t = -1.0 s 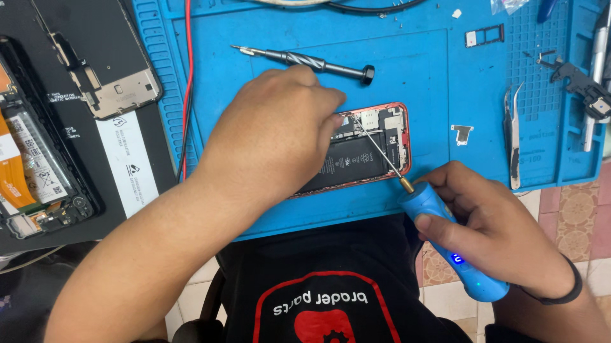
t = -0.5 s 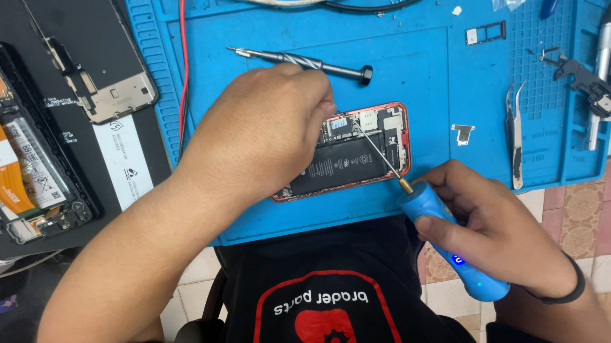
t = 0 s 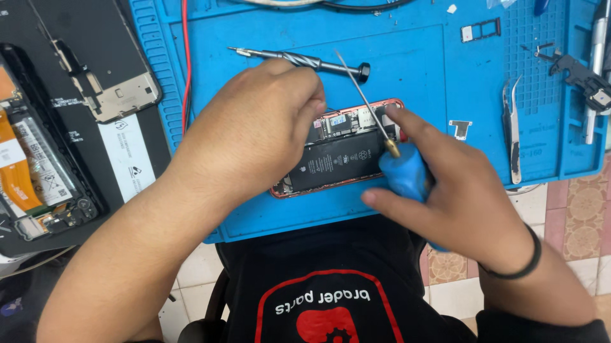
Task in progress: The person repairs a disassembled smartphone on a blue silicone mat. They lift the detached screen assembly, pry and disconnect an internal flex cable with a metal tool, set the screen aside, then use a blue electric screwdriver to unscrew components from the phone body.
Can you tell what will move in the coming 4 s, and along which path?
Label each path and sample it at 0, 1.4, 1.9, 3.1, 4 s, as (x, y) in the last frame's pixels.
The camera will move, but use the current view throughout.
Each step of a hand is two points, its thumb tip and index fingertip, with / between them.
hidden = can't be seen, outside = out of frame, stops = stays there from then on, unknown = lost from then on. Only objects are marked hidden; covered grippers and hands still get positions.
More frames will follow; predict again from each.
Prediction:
blue electric screwdriver: (405, 171) (379, 164) (381, 164) (426, 223) (398, 208)
thin black adhesive strip: (330, 110) hidden hidden (133, 149) (133, 149)
left hand: (320, 103)/(311, 107) (161, 157)/(152, 155) (135, 232)/(121, 230) (261, 230)/(176, 149) (302, 201)/(197, 108)
right hand: (373, 203)/(395, 113) (353, 188)/(381, 94) (355, 186)/(384, 94) (416, 235)/(395, 163) (380, 219)/(384, 172)

